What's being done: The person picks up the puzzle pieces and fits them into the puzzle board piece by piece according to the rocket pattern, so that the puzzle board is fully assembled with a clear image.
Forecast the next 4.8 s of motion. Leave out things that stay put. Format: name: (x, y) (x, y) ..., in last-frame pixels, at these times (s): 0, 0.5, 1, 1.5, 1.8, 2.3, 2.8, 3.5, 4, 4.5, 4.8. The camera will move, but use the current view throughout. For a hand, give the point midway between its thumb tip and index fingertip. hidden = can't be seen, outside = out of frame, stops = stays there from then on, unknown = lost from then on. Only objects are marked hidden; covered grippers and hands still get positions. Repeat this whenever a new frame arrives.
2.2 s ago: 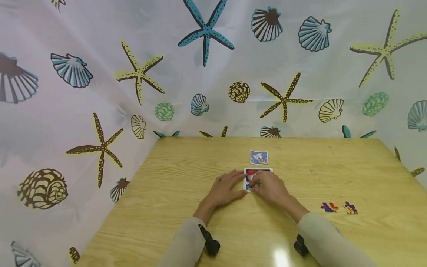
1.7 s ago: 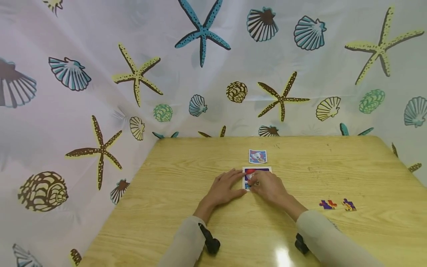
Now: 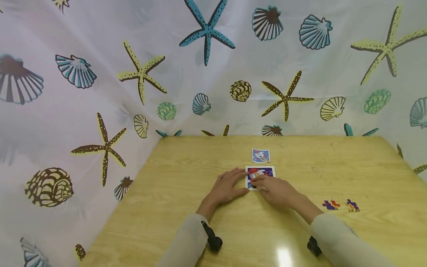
purple and red puzzle piece: (331, 205) (331, 205) (331, 205) (331, 205) (331, 205) (331, 204) (332, 204) (318, 198) (290, 185) (272, 182) (267, 182)
right hand: (240, 180) (251, 176) (279, 178) (300, 188) (309, 193) (306, 197) (308, 197) (295, 190) (271, 180) (255, 178) (250, 179)

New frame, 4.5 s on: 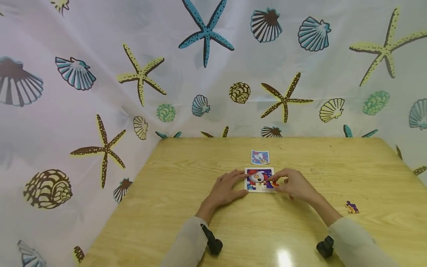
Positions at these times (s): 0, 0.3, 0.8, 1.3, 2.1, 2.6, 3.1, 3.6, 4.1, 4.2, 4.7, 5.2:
purple and red puzzle piece: (271, 184) (266, 183) (262, 184) (261, 185) (257, 188) stops
purple and yellow puzzle piece: (352, 207) (352, 207) (352, 207) (352, 207) (352, 207) (352, 207) (352, 207) (352, 207) (352, 207) (352, 207) (343, 211) (342, 211)
right hand: (255, 180) (249, 180) (246, 181) (245, 181) (251, 178) (269, 175) (286, 177) (318, 189) unknown

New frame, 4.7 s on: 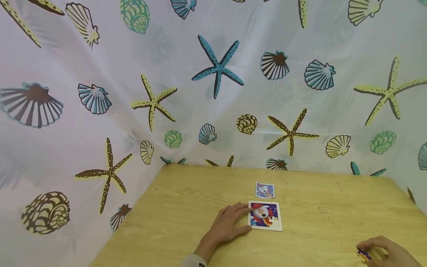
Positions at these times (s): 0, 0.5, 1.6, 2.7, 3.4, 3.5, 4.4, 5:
purple and yellow puzzle piece: (364, 255) (363, 256) (335, 230) (292, 218) (277, 220) stops
right hand: (334, 241) (330, 241) (308, 222) (269, 209) (258, 214) stops

